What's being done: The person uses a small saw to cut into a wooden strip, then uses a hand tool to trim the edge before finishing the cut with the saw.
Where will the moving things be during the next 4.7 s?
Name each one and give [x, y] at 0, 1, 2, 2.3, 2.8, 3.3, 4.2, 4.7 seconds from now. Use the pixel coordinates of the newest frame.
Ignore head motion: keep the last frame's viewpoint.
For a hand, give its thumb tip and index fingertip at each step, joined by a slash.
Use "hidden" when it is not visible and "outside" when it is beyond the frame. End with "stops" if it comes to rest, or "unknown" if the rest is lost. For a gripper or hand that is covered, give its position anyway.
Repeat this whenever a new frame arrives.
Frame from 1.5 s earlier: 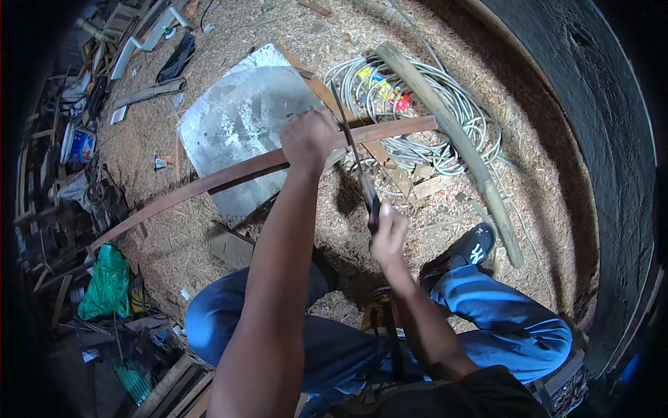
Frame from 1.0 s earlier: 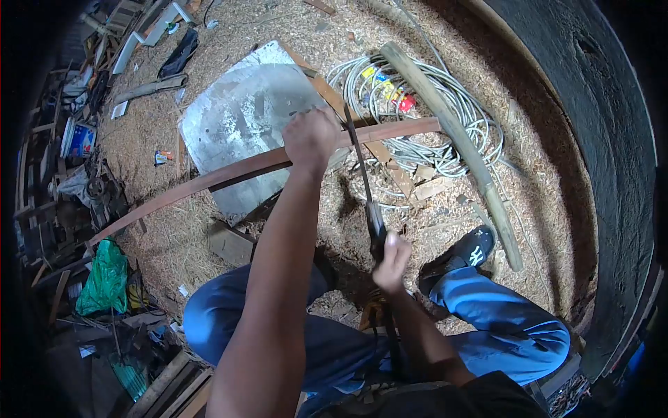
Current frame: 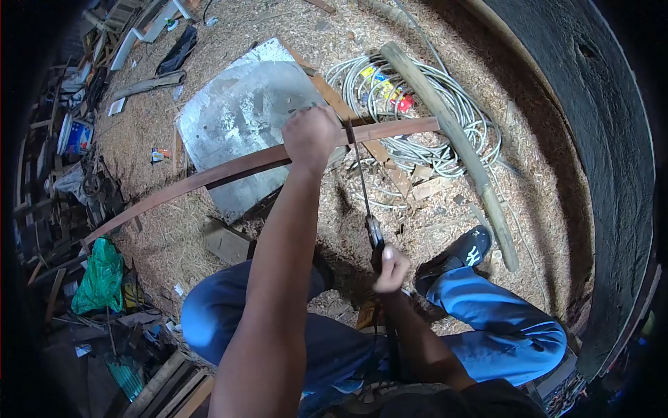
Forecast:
small hand saw: [366, 207] [362, 170] [364, 177] [364, 174] [363, 174] [365, 184] [365, 183] [367, 202]
right hand: [387, 244]/[379, 260] [383, 202]/[377, 223] [379, 212]/[375, 229] [382, 207]/[377, 227] [384, 214]/[378, 233] [387, 219]/[380, 237] [383, 222]/[377, 240] [382, 239]/[377, 253]

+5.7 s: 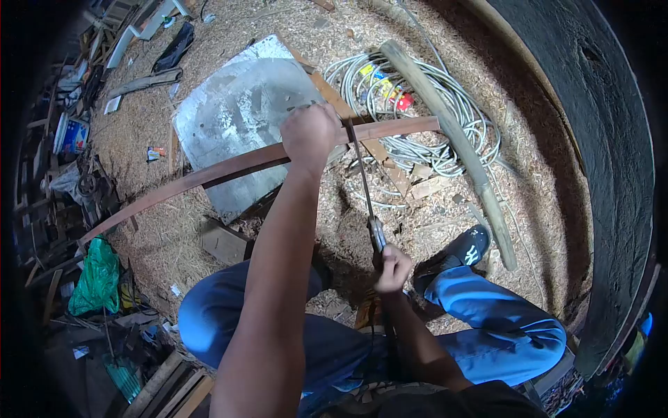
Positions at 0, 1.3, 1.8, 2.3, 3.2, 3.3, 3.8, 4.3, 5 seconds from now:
small hand saw: [369, 206] [367, 205] [360, 174] [370, 152] [368, 159] [373, 162] [373, 193] [372, 199] [367, 193]
right hand: [388, 245]/[382, 263] [387, 244]/[380, 260] [377, 211]/[367, 230] [394, 175]/[388, 204] [388, 194]/[378, 217] [390, 201]/[380, 225] [393, 230]/[385, 250] [385, 241]/[381, 260] [381, 229]/[376, 246]

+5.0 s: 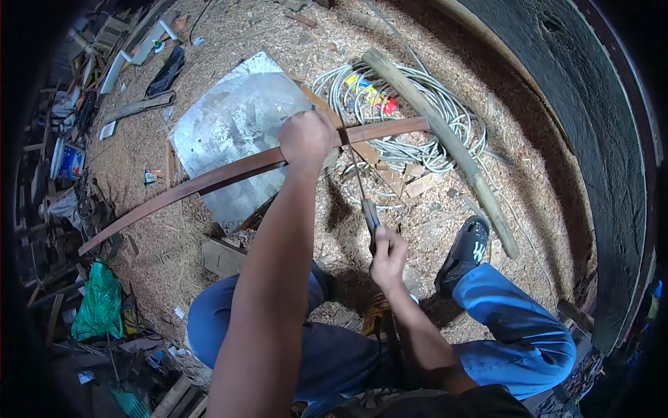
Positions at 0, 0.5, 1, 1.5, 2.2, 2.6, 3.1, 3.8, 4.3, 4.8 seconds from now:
long reddish wooden strip: [252, 162] [253, 162] [249, 162] [241, 171] [225, 185] [218, 186] stops
small hand saw: [362, 190] [362, 184] [355, 183] [360, 181] [355, 168] [363, 193] [359, 187] [364, 201] [363, 195] [356, 176]
left hand: [319, 109]/[314, 126] [318, 107]/[314, 124] [315, 107]/[311, 122] [332, 145]/[320, 128] [322, 142]/[313, 131] stops
right hand: [380, 224]/[376, 242] [381, 216]/[380, 234] [375, 217]/[378, 229] [378, 209]/[373, 219] [382, 197]/[381, 223] [384, 224]/[382, 243] [383, 214]/[380, 237] [385, 226]/[380, 246] [385, 226]/[382, 248] [380, 200]/[376, 225]

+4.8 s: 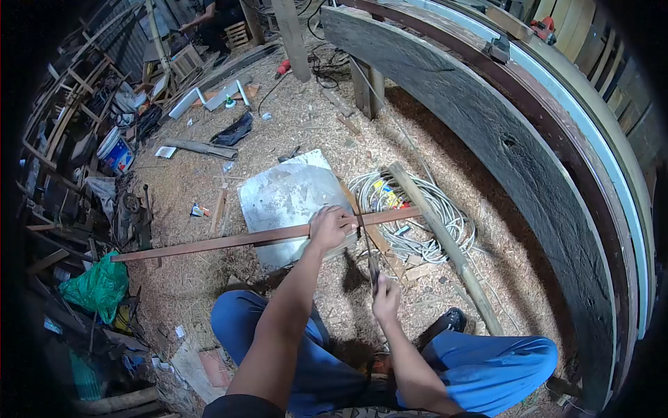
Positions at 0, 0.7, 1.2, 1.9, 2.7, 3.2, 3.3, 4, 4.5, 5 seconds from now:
small hand saw: [369, 252] [372, 274] [371, 265] [372, 260] [369, 247] [371, 258] [372, 268] [369, 245] [373, 259] [378, 250]
right hand: [383, 270]/[378, 288] [385, 293]/[377, 309] [388, 288]/[377, 302] [389, 284]/[384, 288] [387, 271]/[382, 260] [387, 284]/[387, 268] [387, 292]/[387, 275] [385, 267]/[383, 257] [388, 282]/[383, 272] [396, 272]/[394, 264]

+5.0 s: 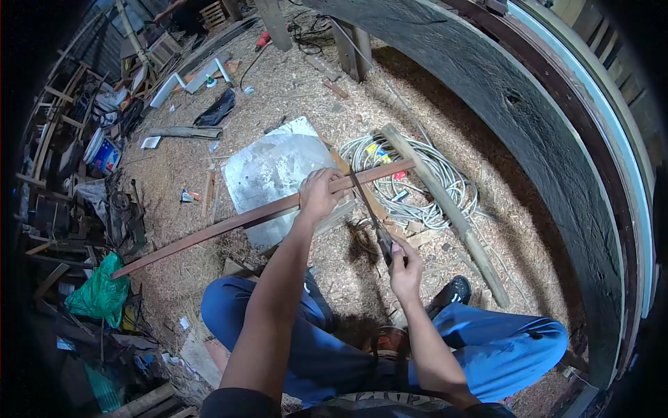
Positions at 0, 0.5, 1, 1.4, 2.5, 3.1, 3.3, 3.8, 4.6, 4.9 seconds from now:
long reddish wooden strip: [263, 211] [261, 208] [261, 206] [262, 206] [271, 210] [282, 204] stops
small hand saw: [375, 219] [378, 204] [381, 206] [381, 208] [375, 237] [372, 237] [367, 218] [369, 218] [369, 216] [374, 241]
left hand: [346, 187]/[340, 176] [345, 182]/[339, 173] [345, 179]/[340, 175] [345, 180]/[340, 175] [340, 166]/[331, 178] stops
right hand: [396, 243]/[394, 234] [400, 224]/[399, 208] [401, 230]/[402, 208] [397, 234]/[399, 213] [385, 264]/[388, 248] [380, 267]/[383, 249] [376, 245]/[377, 228] [379, 241]/[378, 231] [381, 238]/[380, 229] [385, 260]/[386, 250]

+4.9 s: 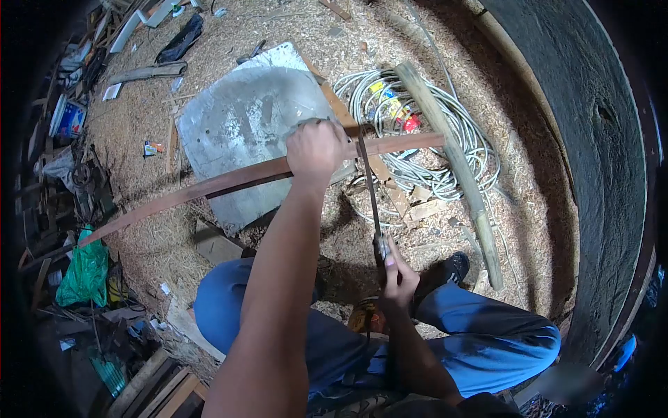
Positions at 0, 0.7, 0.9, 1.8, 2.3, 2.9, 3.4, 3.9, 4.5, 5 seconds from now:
small hand saw: [377, 226] [370, 184] [376, 220] [377, 223] [377, 213] [371, 179] [371, 184] [378, 209] [378, 221] [377, 209]
right hand: [390, 254]/[391, 237] [383, 220]/[384, 200] [388, 248]/[389, 228] [392, 254]/[393, 234] [391, 241]/[390, 221] [385, 212]/[381, 199] [378, 217]/[379, 202] [393, 240]/[393, 223] [394, 249]/[391, 230] [392, 238]/[390, 222]

